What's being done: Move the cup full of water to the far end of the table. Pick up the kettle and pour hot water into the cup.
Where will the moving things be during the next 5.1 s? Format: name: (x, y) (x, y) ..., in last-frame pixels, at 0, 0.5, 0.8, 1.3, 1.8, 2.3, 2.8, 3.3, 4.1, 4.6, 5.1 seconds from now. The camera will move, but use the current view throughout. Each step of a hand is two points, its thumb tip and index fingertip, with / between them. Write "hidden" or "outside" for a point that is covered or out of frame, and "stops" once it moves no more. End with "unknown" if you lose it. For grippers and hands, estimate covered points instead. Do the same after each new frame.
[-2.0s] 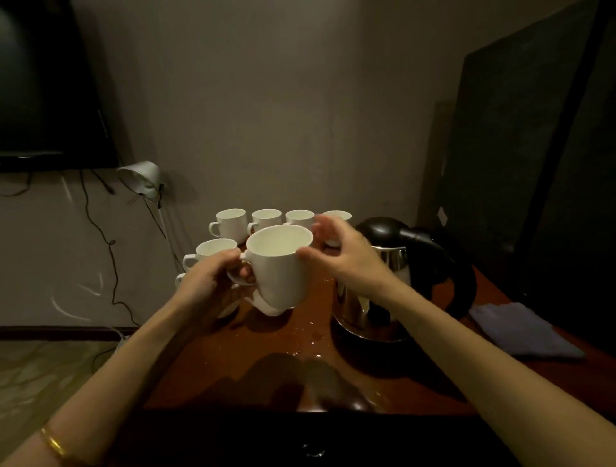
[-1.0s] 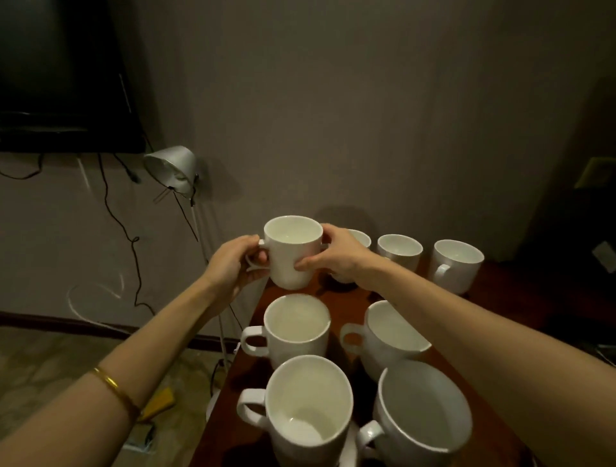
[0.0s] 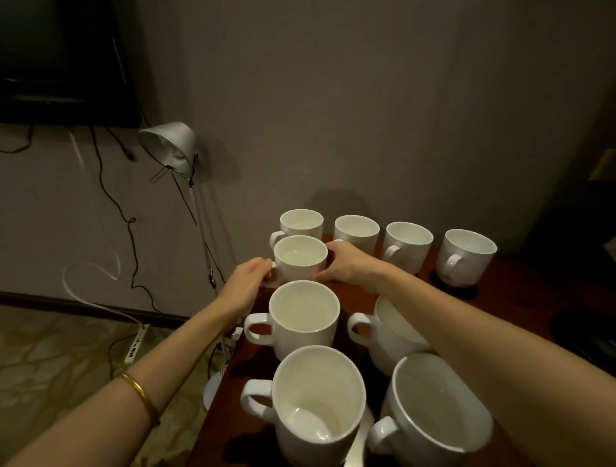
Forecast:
white ceramic mug: (435, 414) (435, 414) (435, 414) (426, 410) (454, 445) outside outside outside stops
steel electric kettle with black handle: (589, 351) (589, 351) (589, 351) (589, 351) (589, 351) (589, 351) (589, 351) (589, 351) (581, 391) (615, 407) outside
left hand: (269, 258)/(273, 276) (295, 220)/(307, 218) (404, 348)/(402, 321) (434, 434)/(403, 367) (432, 460)/(423, 418) outside outside outside outside outside outside
right hand: (307, 284)/(307, 263) (337, 244)/(346, 210) (389, 311)/(396, 250) (434, 460)/(460, 364) outside/(487, 407) outside/(543, 461) outside outside outside outside outside

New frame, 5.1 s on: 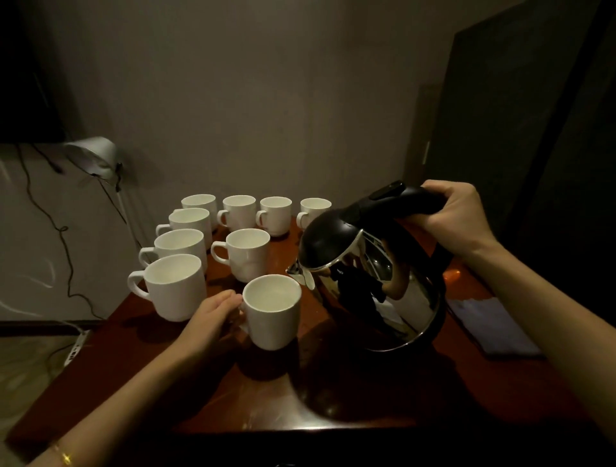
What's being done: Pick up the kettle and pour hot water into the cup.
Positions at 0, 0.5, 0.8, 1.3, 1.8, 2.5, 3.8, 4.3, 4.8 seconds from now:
steel electric kettle with black handle: (372, 278) (375, 276) (374, 273) (372, 268) (371, 266) (371, 264) stops
left hand: (245, 293)/(254, 303) (243, 293)/(244, 313) (243, 293)/(244, 314) (244, 294)/(241, 316) (243, 295)/(239, 316) (249, 294)/(242, 314) (249, 293)/(250, 304) (250, 294)/(245, 312) (243, 292)/(253, 296)
right hand: (395, 211)/(403, 202) (387, 207)/(393, 198) (382, 202)/(387, 192) (377, 200)/(381, 193) (374, 196)/(379, 191) (367, 192)/(369, 187) (365, 187)/(365, 183) stops

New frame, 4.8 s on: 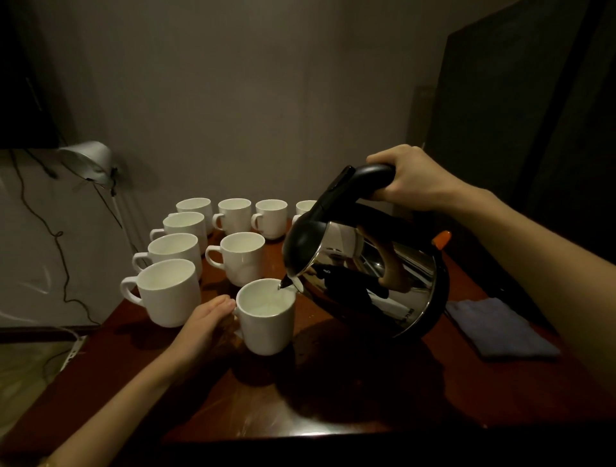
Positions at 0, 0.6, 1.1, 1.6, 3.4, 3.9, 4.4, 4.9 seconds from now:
white ceramic mug: (266, 316) (266, 316) (266, 316) (266, 316) (266, 316) (266, 316) (264, 315) (272, 296)
steel electric kettle with black handle: (367, 265) (367, 264) (365, 263) (366, 263) (366, 265) (367, 275) (370, 271) (384, 271)
left hand: (237, 296)/(247, 301) (238, 301)/(236, 319) (242, 298)/(241, 312) (243, 305)/(236, 318) (235, 298)/(245, 301) (237, 299)/(243, 312) (233, 302)/(233, 328) (235, 285)/(242, 311)
right hand: (358, 192)/(358, 185) (356, 192)/(356, 185) (353, 191)/(351, 184) (354, 192)/(352, 184) (355, 191)/(352, 186) (380, 200)/(383, 198) (430, 241)/(432, 231) (455, 280)/(460, 268)

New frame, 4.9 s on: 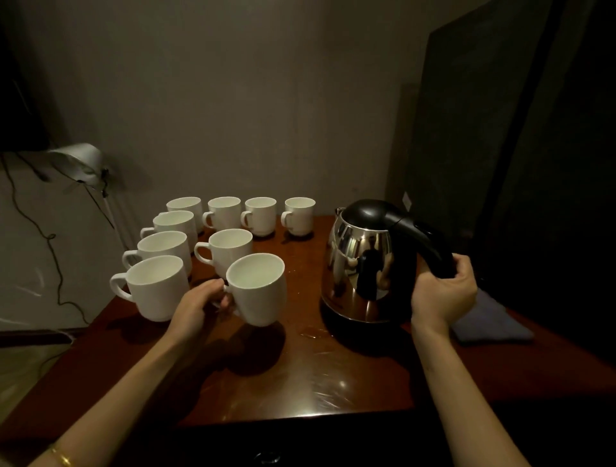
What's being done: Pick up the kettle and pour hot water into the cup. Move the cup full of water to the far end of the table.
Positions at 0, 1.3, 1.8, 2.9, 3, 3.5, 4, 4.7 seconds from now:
white ceramic mug: (257, 288) (220, 210) (221, 199) (230, 235) stops
white ceramic mug: (230, 249) (230, 249) (230, 249) (230, 249) (230, 249) (232, 253) (236, 244) (270, 297)
left hand: (222, 279)/(228, 303) (184, 193)/(182, 206) (196, 186)/(188, 191) (209, 228)/(208, 239) (206, 227)/(209, 234) (211, 248)/(215, 242) (213, 237)/(219, 234) (241, 287)/(250, 272)
right hand: (431, 268)/(436, 257) (215, 218)/(227, 183) (217, 203)/(224, 181) (227, 238)/(230, 219) (227, 236)/(230, 221) (251, 250)/(243, 234) (232, 251)/(246, 224) (265, 311)/(277, 264)

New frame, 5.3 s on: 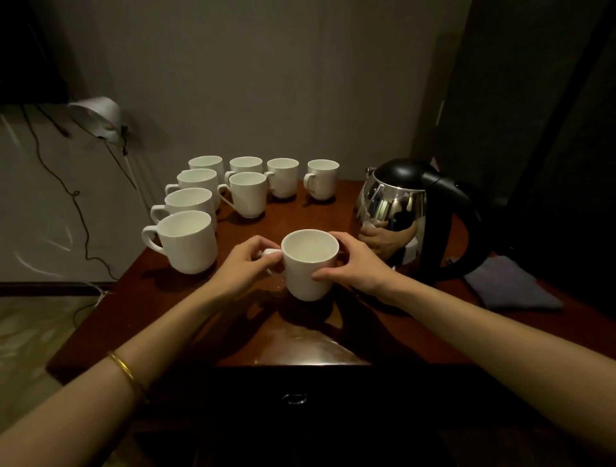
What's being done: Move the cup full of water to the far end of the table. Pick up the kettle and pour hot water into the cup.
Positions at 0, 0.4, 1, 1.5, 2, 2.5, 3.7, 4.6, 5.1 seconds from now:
white ceramic mug: (309, 264) (310, 263) (286, 255) stops
steel electric kettle with black handle: (399, 226) (399, 226) (393, 226) (395, 229) (389, 227) (373, 222) (373, 211) stops
left hand: (280, 250)/(282, 250) (283, 250)/(280, 264) (281, 247)/(278, 264) (276, 238)/(278, 256) (267, 235)/(270, 253) (251, 236)/(254, 255) stops
right hand: (308, 275)/(322, 232) (398, 217)/(406, 179) (454, 218)/(464, 214) (463, 212)/(470, 212) (431, 165)/(434, 158) (397, 152)/(401, 145) (375, 135)/(376, 131) (375, 131)/(369, 124) (375, 132)/(368, 121)

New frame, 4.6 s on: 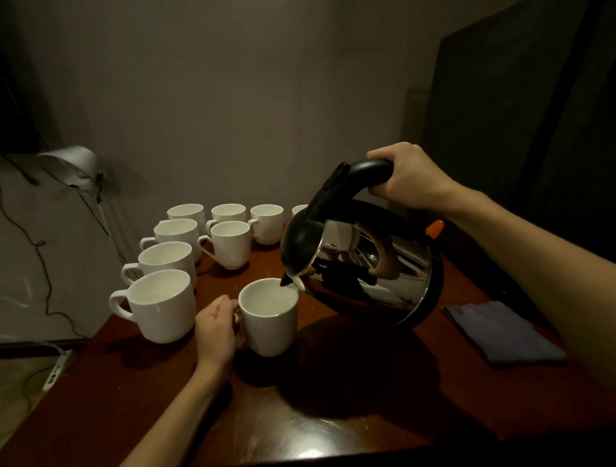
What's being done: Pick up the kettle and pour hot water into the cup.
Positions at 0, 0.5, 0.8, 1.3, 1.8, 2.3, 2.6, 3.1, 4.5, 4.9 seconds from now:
right hand: (363, 187)/(358, 181) (363, 188)/(356, 179) (362, 188)/(355, 179) (362, 187)/(355, 179) (359, 186)/(353, 178) (359, 187)/(352, 178) (359, 186)/(352, 177) (358, 186)/(349, 178) stops

